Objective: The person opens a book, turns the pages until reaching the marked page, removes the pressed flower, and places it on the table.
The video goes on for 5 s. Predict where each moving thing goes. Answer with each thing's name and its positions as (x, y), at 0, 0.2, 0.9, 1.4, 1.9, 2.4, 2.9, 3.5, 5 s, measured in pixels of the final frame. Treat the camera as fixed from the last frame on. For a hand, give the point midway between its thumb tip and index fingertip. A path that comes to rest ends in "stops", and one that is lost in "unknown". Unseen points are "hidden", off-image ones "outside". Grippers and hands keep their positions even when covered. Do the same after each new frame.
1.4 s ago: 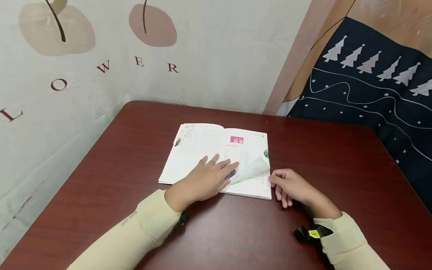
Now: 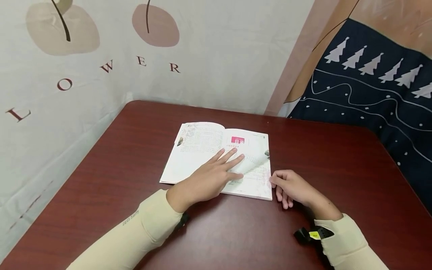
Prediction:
left hand: (228, 177) (228, 178) (225, 174) (222, 171) (220, 169) (218, 170) (217, 169) (223, 173) (228, 181)

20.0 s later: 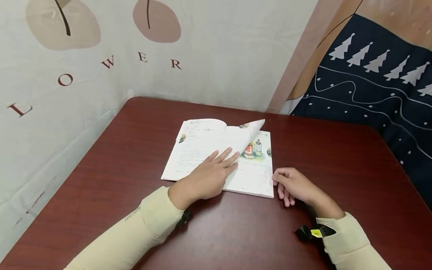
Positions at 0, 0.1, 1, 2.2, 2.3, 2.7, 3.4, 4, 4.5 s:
left hand: (225, 170) (225, 170) (220, 167) (225, 170) (227, 171) (231, 178) (231, 178) (231, 175) (233, 169)

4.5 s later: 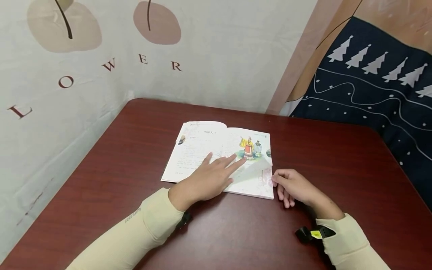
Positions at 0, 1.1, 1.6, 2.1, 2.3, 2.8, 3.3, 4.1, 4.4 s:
left hand: (233, 170) (229, 177) (231, 167) (232, 164) (232, 167) (228, 174) (227, 172) (223, 171) (223, 172)

